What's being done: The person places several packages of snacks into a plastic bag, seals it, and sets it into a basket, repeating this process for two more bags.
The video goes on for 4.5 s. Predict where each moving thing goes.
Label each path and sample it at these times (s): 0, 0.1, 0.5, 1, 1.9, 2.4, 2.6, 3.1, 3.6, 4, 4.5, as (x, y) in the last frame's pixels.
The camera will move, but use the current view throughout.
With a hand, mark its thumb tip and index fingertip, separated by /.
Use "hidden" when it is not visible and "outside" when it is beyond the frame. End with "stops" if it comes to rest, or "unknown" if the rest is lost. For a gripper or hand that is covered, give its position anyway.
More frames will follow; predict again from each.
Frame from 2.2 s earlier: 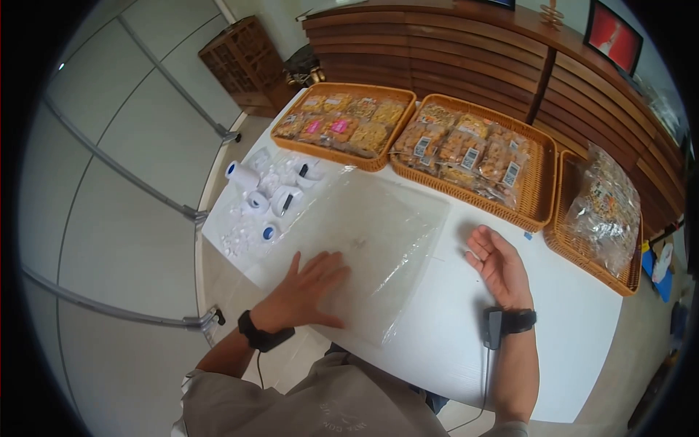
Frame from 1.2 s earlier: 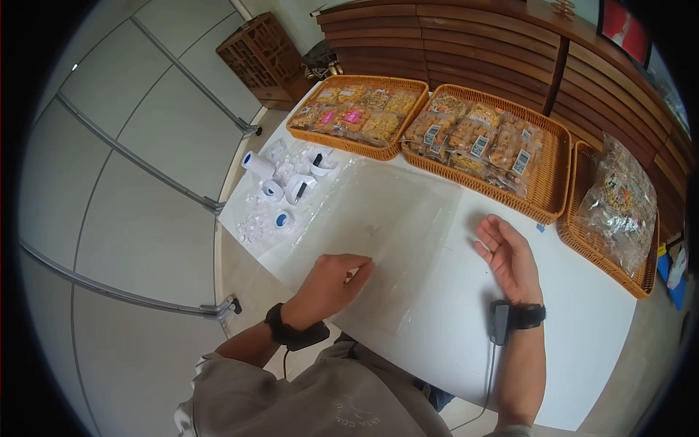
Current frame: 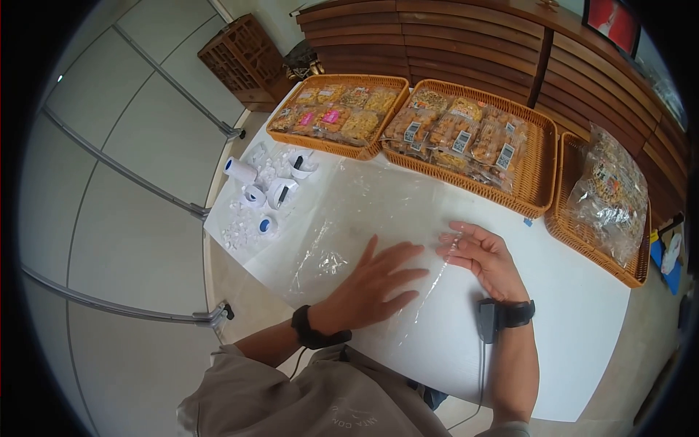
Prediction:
clear printed plastic bag: (377, 249) (379, 249) (378, 250) (404, 251) (415, 229) (428, 251) (428, 240) (455, 169) (486, 180) (495, 172) (508, 168)
left hand: (409, 294)/(423, 274) (391, 281)/(403, 254) (341, 269)/(322, 230) (341, 254)/(340, 219) (327, 299)/(337, 283) (342, 291)/(357, 262) (342, 274)/(354, 264) (358, 203)/(374, 202) (406, 203)/(414, 192) (403, 214)/(414, 199) (400, 199)/(400, 205)
right hand: (462, 241)/(451, 224) (460, 242)/(450, 227) (456, 244)/(448, 227) (457, 244)/(448, 233) (492, 220)/(478, 213) (484, 227)/(468, 221) (479, 230)/(465, 221) (485, 238)/(470, 221) (523, 221)/(510, 208) (521, 221)/(514, 210) (517, 227)/(513, 216)

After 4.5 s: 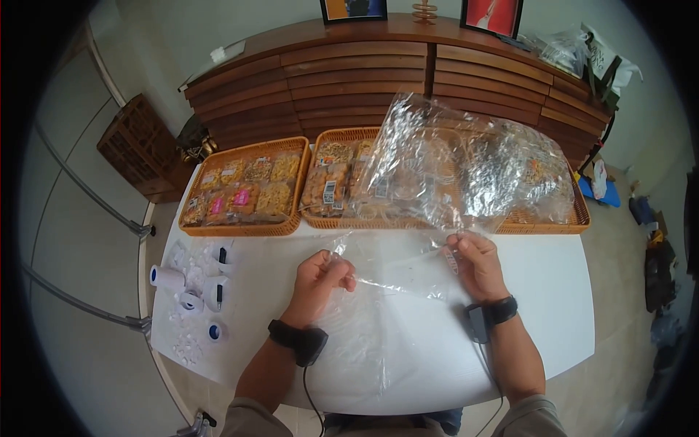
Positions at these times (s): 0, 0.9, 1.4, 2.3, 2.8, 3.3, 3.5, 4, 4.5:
clear printed plastic bag: (435, 194) (419, 207) (422, 242) (385, 323) (382, 320) (388, 320) (383, 320) (387, 322) (399, 315)
left hand: (343, 263)/(344, 269) (333, 269)/(338, 253) (317, 258)/(312, 265) (288, 247)/(304, 227) (305, 256)/(306, 228) (314, 252)/(307, 226) (291, 241)/(287, 217) (245, 236)/(252, 211) (283, 348)/(266, 336)
right hand: (462, 244)/(454, 236) (462, 255)/(449, 240) (459, 262)/(454, 239) (441, 278)/(449, 284) (456, 242)/(429, 239) (427, 265)/(422, 254) (424, 270)/(417, 258) (425, 273)/(416, 262) (434, 258)/(421, 252)

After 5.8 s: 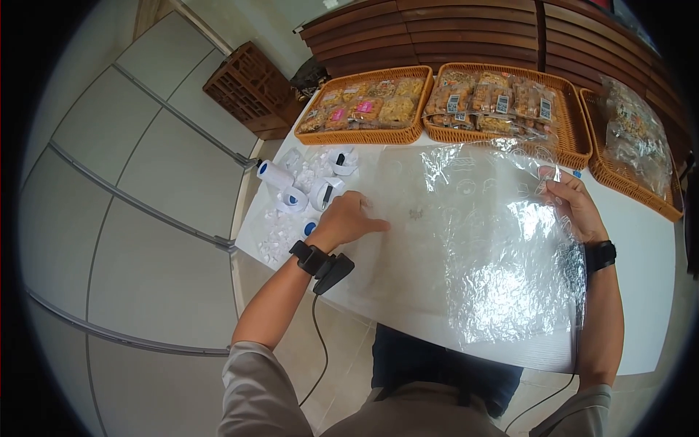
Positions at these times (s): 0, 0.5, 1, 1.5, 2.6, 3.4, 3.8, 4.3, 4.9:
clear printed plastic bag: (505, 240) (505, 240) (499, 242) (497, 238) (481, 230) (479, 224) stops
clear printed plastic bag: (421, 229) (414, 225) (354, 226) (361, 216) stops
left hand: (386, 228)/(361, 209) (380, 217)/(365, 219) (319, 210)/(305, 189) (421, 184)/(412, 162) (428, 163)/(424, 141) (427, 165)/(427, 143) (426, 165)/(426, 144) (428, 166)/(431, 149) (429, 167)/(431, 151)
right hand: (549, 181)/(538, 174) (549, 181)/(538, 172) (548, 182)/(538, 176) (548, 182)/(541, 177) (546, 184)/(538, 192) (586, 145)/(578, 150) (550, 94)/(556, 117) (527, 96)/(546, 113) (524, 101)/(531, 112)

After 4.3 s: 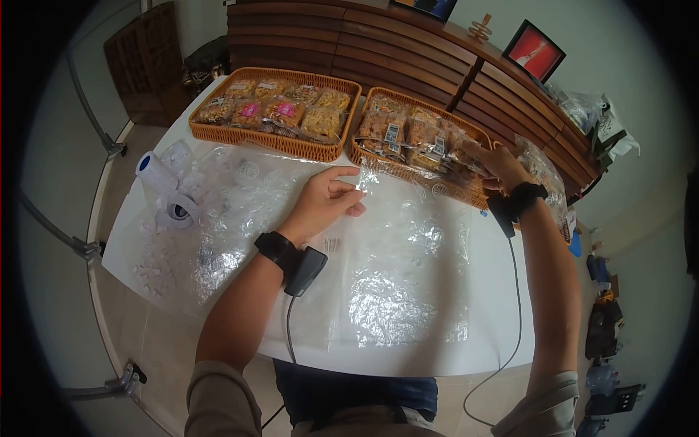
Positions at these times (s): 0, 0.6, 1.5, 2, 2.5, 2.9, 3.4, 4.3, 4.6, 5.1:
clear printed plastic bag: (411, 260) (411, 257) (412, 258) (413, 260) (415, 263) (419, 265) (419, 265) (432, 255) (437, 251) (449, 243)
pair of clear packets of golden snacks: (466, 152) (466, 152) (464, 135) (471, 130) (500, 221) (466, 237) (464, 232) (469, 231) (478, 228) (519, 223)
right hand: (466, 145)/(475, 162) (463, 148)/(463, 158) (464, 154)/(476, 130) (465, 141)/(473, 132) (524, 213)/(490, 202) (493, 228)/(461, 219) (489, 228)/(460, 219) (496, 227)/(467, 219) (507, 227)/(478, 215) (539, 229)/(515, 208)

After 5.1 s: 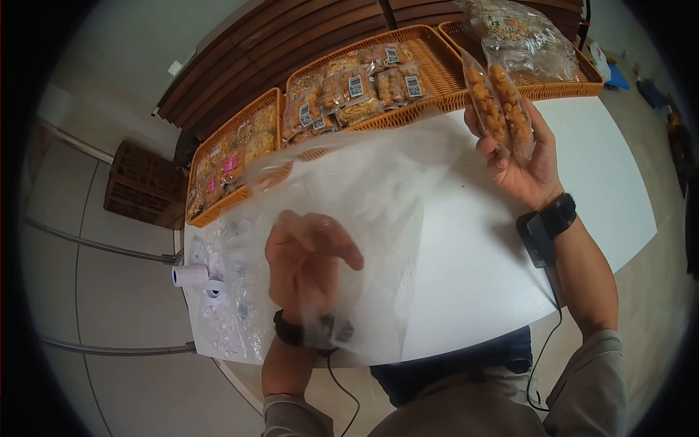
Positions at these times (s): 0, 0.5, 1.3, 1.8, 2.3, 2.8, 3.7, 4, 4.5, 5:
clear printed plastic bag: (344, 229) (310, 177) (460, 229) (460, 232) (427, 248) (434, 247) (447, 248) stops
pair of clear packets of golden snacks: (498, 107) (495, 106) (488, 109) (487, 110) stops
left hand: (292, 245)/(307, 243) (263, 260)/(276, 223) (365, 372)/(400, 333) (391, 250)/(398, 233) (364, 259)/(360, 255) (359, 231)/(342, 201) (373, 233)/(364, 245) (378, 236)/(369, 248) (385, 245)/(373, 250) (386, 244)/(375, 252)
right hand: (526, 99)/(474, 93) (524, 99)/(474, 94) (515, 101)/(478, 102) (513, 103)/(477, 104) (512, 102)/(477, 103) (512, 102)/(477, 102) stops

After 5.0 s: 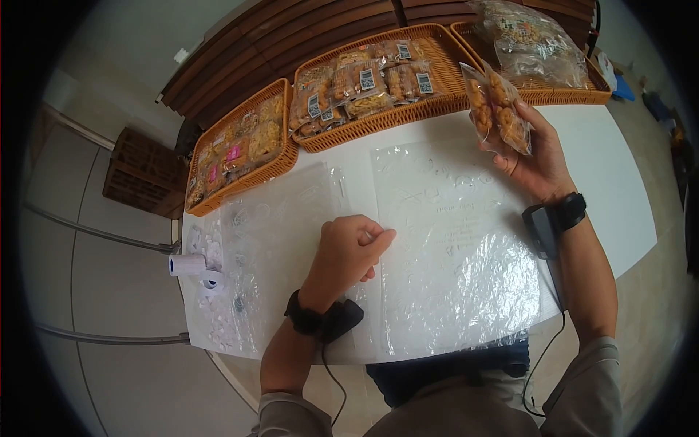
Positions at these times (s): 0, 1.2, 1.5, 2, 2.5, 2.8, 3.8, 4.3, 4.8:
clear printed plastic bag: (458, 244) (430, 225) (435, 228) (429, 226) (439, 221) (444, 219) (440, 206) (429, 190) (431, 207)
pair of clear packets of golden snacks: (496, 108) (500, 107) (498, 107) (501, 104) (504, 284) (466, 326) (452, 239) (451, 270) (420, 252)
left hand: (393, 237)/(381, 244) (405, 294)/(413, 230) (411, 315)/(426, 272) (407, 279)/(406, 276) (415, 269)/(415, 269) (416, 266)/(420, 268) (384, 218)/(333, 168) (351, 201)/(352, 169) (402, 236)/(385, 180)
right hand: (521, 100)/(486, 100) (527, 102)/(491, 97) (525, 102)/(491, 97) (529, 101)/(494, 96) (526, 281)/(487, 254) (466, 333)/(459, 309) (455, 235)/(443, 219) (460, 284)/(446, 251) (415, 247)/(413, 232)

